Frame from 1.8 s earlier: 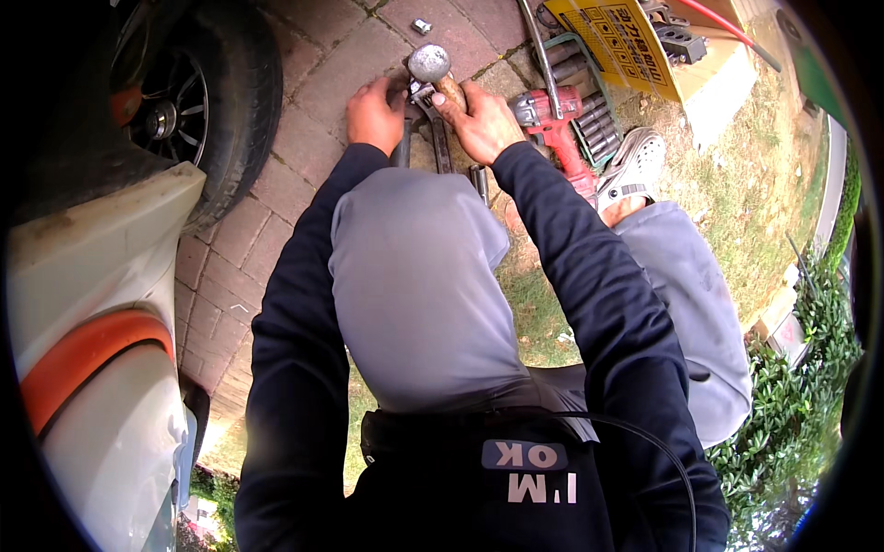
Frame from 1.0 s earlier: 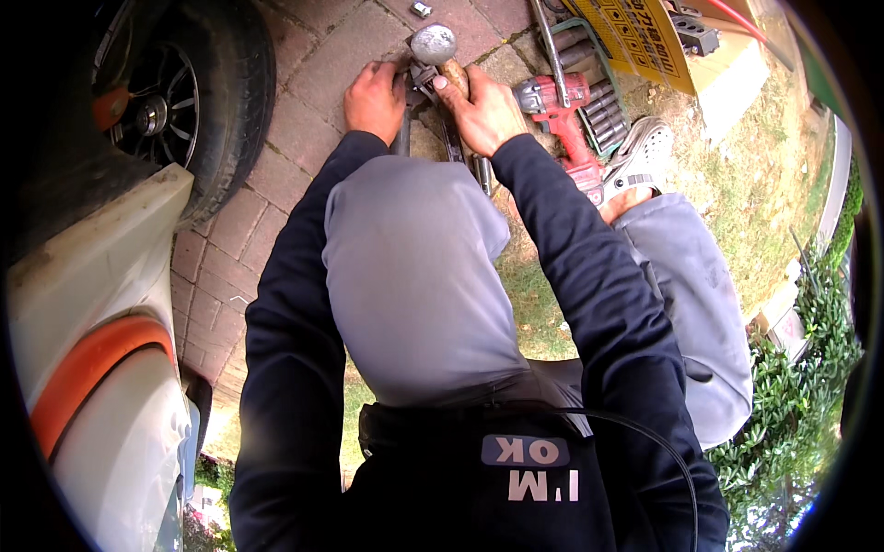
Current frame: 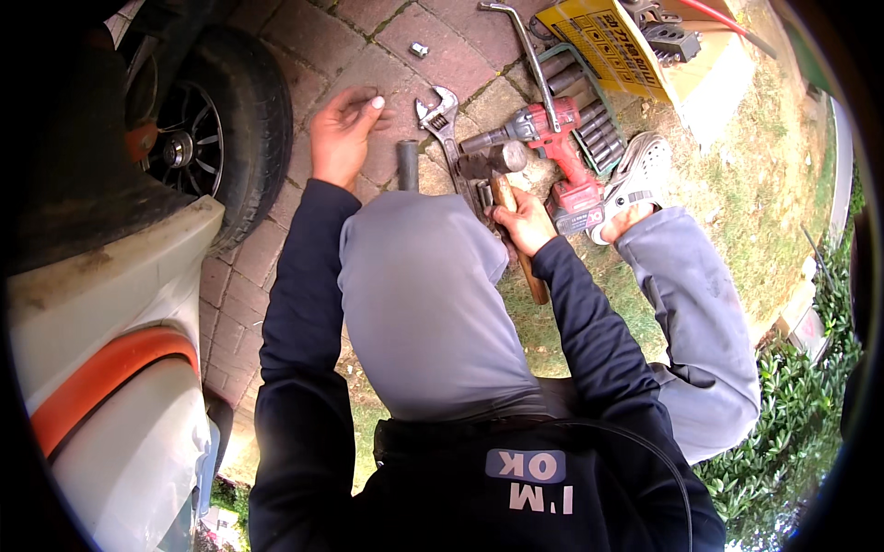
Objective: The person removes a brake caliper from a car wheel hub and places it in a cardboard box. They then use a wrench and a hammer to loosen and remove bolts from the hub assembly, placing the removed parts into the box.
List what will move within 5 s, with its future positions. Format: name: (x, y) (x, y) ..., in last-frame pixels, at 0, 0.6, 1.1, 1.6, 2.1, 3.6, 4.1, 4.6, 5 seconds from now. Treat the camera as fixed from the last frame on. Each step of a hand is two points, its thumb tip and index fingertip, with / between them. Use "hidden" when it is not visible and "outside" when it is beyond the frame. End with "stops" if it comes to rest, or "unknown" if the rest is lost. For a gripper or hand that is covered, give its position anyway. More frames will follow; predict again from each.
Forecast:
small sledge hammer with wooden handle: (504, 197) (418, 107) (390, 99) (387, 81) (390, 97) (407, 92) (390, 91) (390, 78) (387, 69)
thin metal cotter pin: (384, 95) (369, 94) (369, 94) (369, 94) hidden (363, 93) stops
left hand: (375, 101)/(379, 95) (369, 102)/(361, 98) (370, 100)/(358, 96) stops
right hand: (490, 210)/(492, 206) (411, 128)/(428, 124) (396, 117)/(414, 104) (395, 101)/(411, 87) (396, 111)/(412, 95) (411, 112)/(429, 101) (398, 111)/(412, 95) (396, 99)/(413, 86) (392, 94)/(407, 79)

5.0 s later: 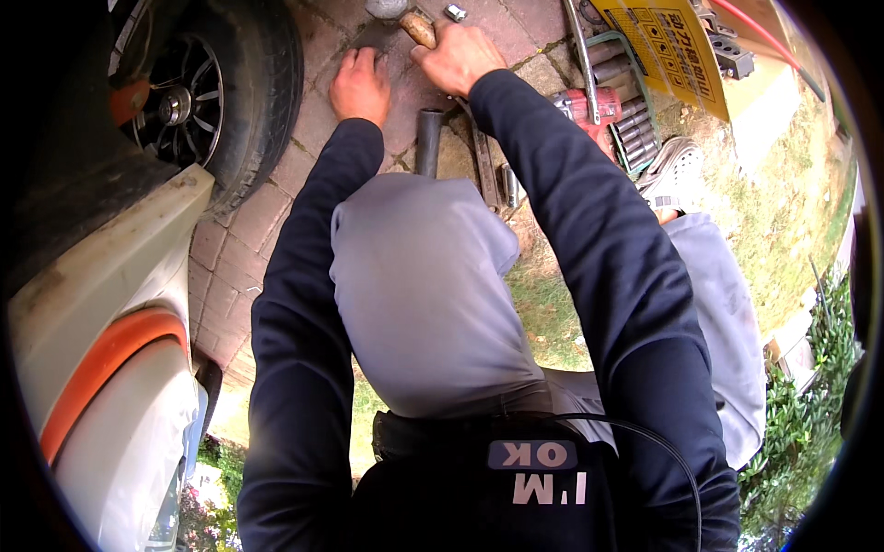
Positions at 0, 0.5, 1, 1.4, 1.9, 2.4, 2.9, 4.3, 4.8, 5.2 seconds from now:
small sledge hammer with wooden handle: (417, 28) (415, 54) (476, 64) (534, 231) (593, 258) stops
thin metal cotter pin: (381, 54) (377, 54) (373, 53) (375, 18) (528, 28) outside outside hidden hidden hidden
left hand: (383, 61)/(373, 53) (380, 64)/(370, 55) (376, 60)/(369, 55) (359, 45)/(379, 19) (506, 43)/(522, 17) outside outside outside outside unknown
right hand: (417, 57)/(435, 43) (413, 66)/(433, 53) (466, 93)/(486, 88) (530, 249)/(546, 229) (530, 141)/(553, 99) outside outside unknown

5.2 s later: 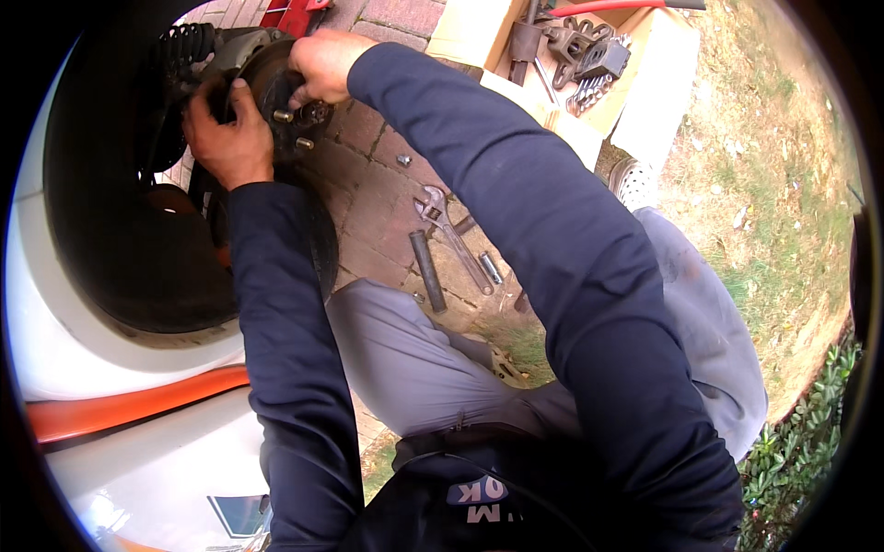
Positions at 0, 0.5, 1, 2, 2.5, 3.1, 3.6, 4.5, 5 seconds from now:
small sledge hammer with wooden handle: (524, 302) (524, 302) (524, 302) (524, 302) (524, 302) (565, 317) (520, 316) (329, 198) (378, 211)
left hand: (240, 82)/(219, 81) (244, 83)/(223, 76) (261, 47)/(219, 43) (324, 127)/(312, 93) (324, 128)/(319, 92) (319, 123)/(323, 82) (250, 64)/(205, 65) (257, 63)/(225, 59) (311, 82)/(289, 67)
right hand: (295, 106)/(300, 82) (296, 114)/(298, 94) (319, 107)/(317, 94) (396, 199)/(396, 192) (442, 221)/(445, 219) (510, 279)/(514, 277) (516, 307)/(525, 292) (367, 166)/(383, 158) (392, 186)/(399, 180)

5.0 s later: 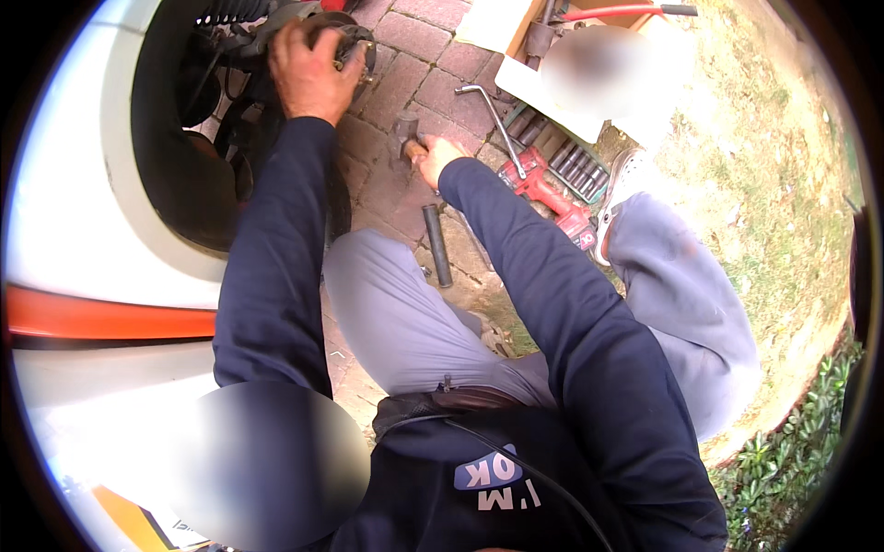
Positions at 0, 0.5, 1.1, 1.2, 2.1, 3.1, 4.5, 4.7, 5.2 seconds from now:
small sledge hammer with wooden handle: (414, 149) (416, 156) (417, 135) (422, 134) (413, 114) (441, 191) (399, 143) (380, 123) (383, 119)
left hand: (355, 49)/(337, 34) (352, 58)/(333, 44) (333, 64)/(337, 50) (334, 65)/(337, 50) (335, 77)/(354, 61) (362, 88)/(352, 65) (334, 26)/(317, 11) (338, 27)/(329, 13) (356, 48)/(338, 14)
right hand: (413, 154)/(418, 152) (398, 163)/(399, 158) (394, 157)/(390, 150) (395, 158)/(392, 151) (400, 131)/(401, 129) (430, 209)/(439, 197) (386, 130)/(379, 142) (360, 121)/(357, 135) (366, 120)/(364, 135)

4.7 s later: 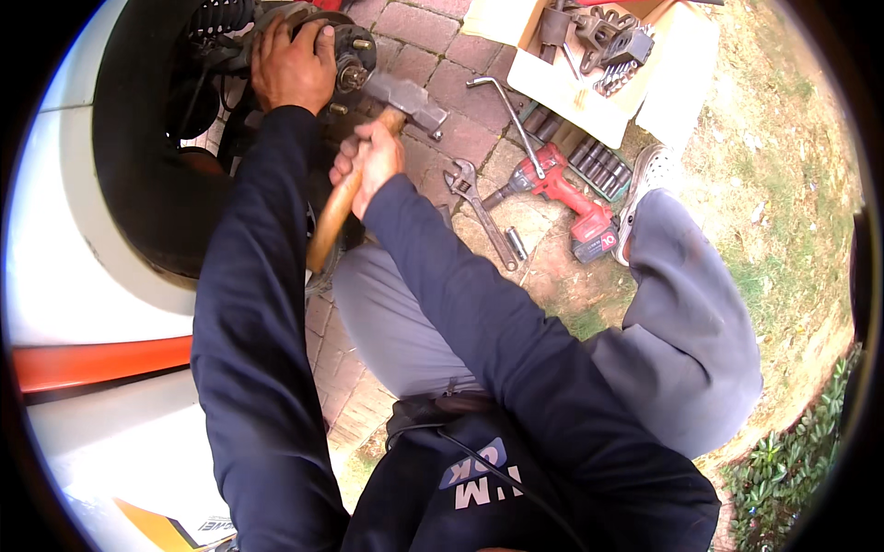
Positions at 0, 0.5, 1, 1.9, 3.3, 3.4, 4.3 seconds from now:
left hand: (330, 29)/(319, 14) (352, 48)/(329, 14) (345, 66)/(325, 12) stops
right hand: (363, 126)/(361, 142) (370, 124)/(369, 140) (375, 123)/(368, 131) (367, 138)/(364, 144) (375, 144)/(367, 155) (367, 138)/(359, 150) (375, 130)/(363, 144)

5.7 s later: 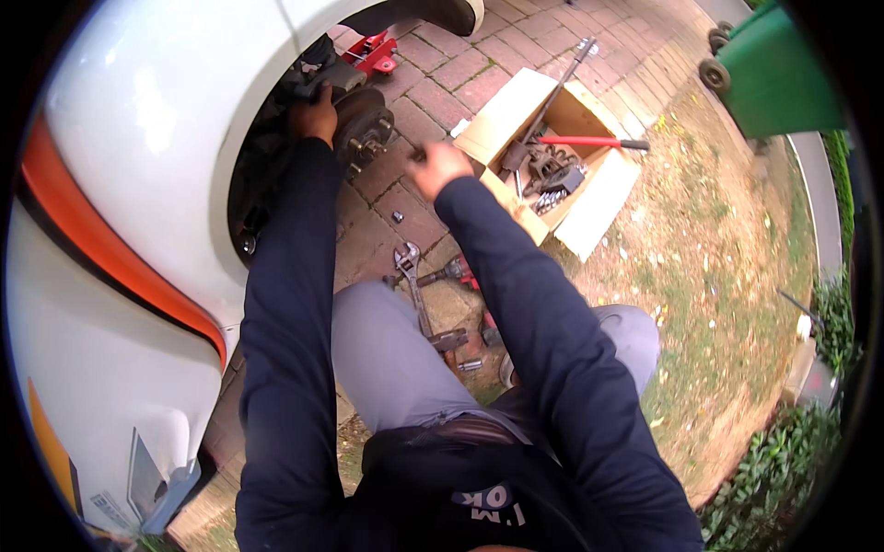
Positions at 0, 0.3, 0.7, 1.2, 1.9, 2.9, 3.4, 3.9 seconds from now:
left hand: (330, 80)/(314, 94) (304, 80)/(292, 87) (285, 89)/(280, 97) (302, 107)/(288, 95) (295, 104)/(293, 103) (317, 103)/(307, 108) (322, 95)/(312, 100) (329, 101)/(319, 99)
right hand: (404, 165)/(415, 159) (332, 64)/(339, 54) (333, 65)/(336, 54) (344, 66)/(345, 46) (346, 79)/(356, 40) (346, 87)/(350, 51) (356, 63)/(354, 56) (349, 63)/(354, 51)

